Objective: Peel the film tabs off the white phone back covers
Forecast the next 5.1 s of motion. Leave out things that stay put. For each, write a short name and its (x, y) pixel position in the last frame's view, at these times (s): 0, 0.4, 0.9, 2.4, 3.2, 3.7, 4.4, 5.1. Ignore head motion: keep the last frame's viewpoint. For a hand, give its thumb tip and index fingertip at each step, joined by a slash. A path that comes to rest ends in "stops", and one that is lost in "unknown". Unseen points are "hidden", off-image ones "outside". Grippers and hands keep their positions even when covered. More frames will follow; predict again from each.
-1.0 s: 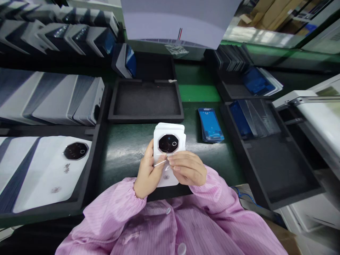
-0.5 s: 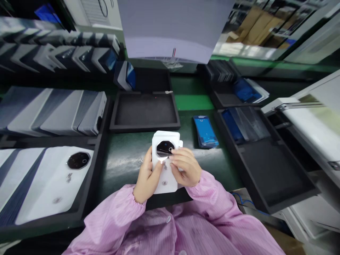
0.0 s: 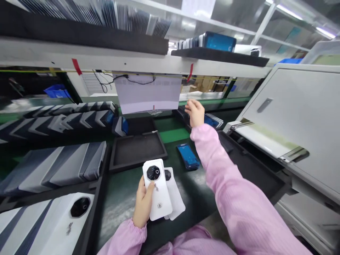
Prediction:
stack of white phone back covers: (157, 189) (157, 190) (157, 190) (155, 187) (156, 187) (157, 188) (152, 184) (157, 187)
white phone back cover: hidden hidden hidden hidden hidden hidden (176, 175) (171, 195)
small red tape tab: hidden hidden (188, 82) (157, 178) (156, 179) (159, 178) (177, 167) hidden
right hand: (189, 103)/(189, 102) (189, 80)/(190, 82) (189, 81)/(188, 81) (158, 179)/(157, 179) (157, 179)/(157, 180) (159, 174)/(163, 160) (176, 171)/(178, 167) (160, 172)/(162, 168)

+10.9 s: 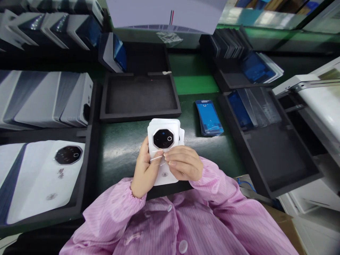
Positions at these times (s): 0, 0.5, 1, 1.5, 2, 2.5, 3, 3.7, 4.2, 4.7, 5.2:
white phone back cover: hidden hidden hidden hidden hidden hidden hidden (194, 148) (191, 200) stops
left hand: (162, 150)/(159, 136) (163, 151)/(159, 137) (162, 151)/(157, 138) (163, 151)/(159, 137) (163, 151)/(158, 137) (162, 150)/(160, 137) (162, 150)/(161, 139) (153, 140)/(146, 129) (166, 147)/(160, 132) (165, 148)/(159, 132) (163, 148)/(155, 129)
right hand: (170, 165)/(169, 166) (170, 167)/(169, 167) (171, 166)/(170, 167) (169, 166)/(169, 165) (169, 166)/(168, 166) (168, 166)/(168, 165) (169, 165)/(169, 166) (195, 124)/(201, 115) (173, 138)/(176, 132) (171, 152)/(171, 156) (170, 160)/(168, 164)

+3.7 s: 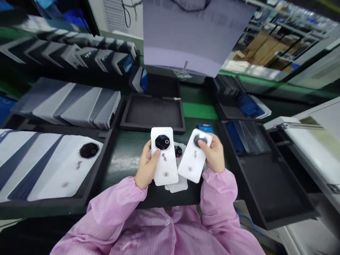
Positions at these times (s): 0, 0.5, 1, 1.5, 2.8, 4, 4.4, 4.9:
stack of white phone back covers: (164, 157) (168, 165) (168, 163) (168, 160) (164, 157) (173, 162) (170, 161) (170, 161)
white phone back cover: (195, 156) (192, 185) (192, 185) (192, 185) (192, 185) hidden hidden hidden
white phone back cover: hidden hidden hidden hidden (190, 156) (186, 170) stops
left hand: (162, 148)/(156, 139) (170, 157)/(167, 144) (170, 157)/(167, 143) (169, 156)/(164, 141) (163, 151)/(156, 141) (172, 161)/(169, 150) (169, 156)/(165, 147) (168, 157)/(165, 147)
right hand: (196, 142)/(201, 136) (177, 150)/(180, 145) (175, 161)/(174, 164) (173, 168)/(172, 169) (196, 143)/(200, 135) (180, 152)/(182, 152) (175, 165)/(174, 167) (174, 168)/(174, 168)

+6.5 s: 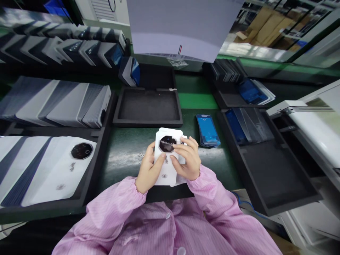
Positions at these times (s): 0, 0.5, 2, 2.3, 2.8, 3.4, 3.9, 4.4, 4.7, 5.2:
white phone back cover: hidden (186, 148) (180, 165) stops
left hand: (165, 153)/(161, 142) (162, 149)/(157, 140) (167, 154)/(164, 148) (167, 153)/(165, 139) (164, 151)/(162, 139) stops
right hand: (172, 155)/(174, 152) (192, 138)/(201, 126) (176, 139)/(178, 137) (173, 139)/(175, 135) (173, 144)/(172, 146) (173, 156)/(171, 158) (171, 161)/(169, 164) (176, 139)/(180, 130) (174, 140)/(178, 130) (173, 139)/(175, 132)

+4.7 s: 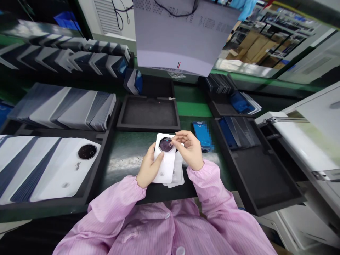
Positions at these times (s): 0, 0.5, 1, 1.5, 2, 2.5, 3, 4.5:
right hand: (172, 142)/(176, 134) (172, 142)/(173, 136) (170, 152)/(167, 149) (168, 159)/(168, 159) (170, 163)/(169, 161) (170, 153)/(180, 138) (170, 152)/(176, 135) (171, 143)/(172, 141)

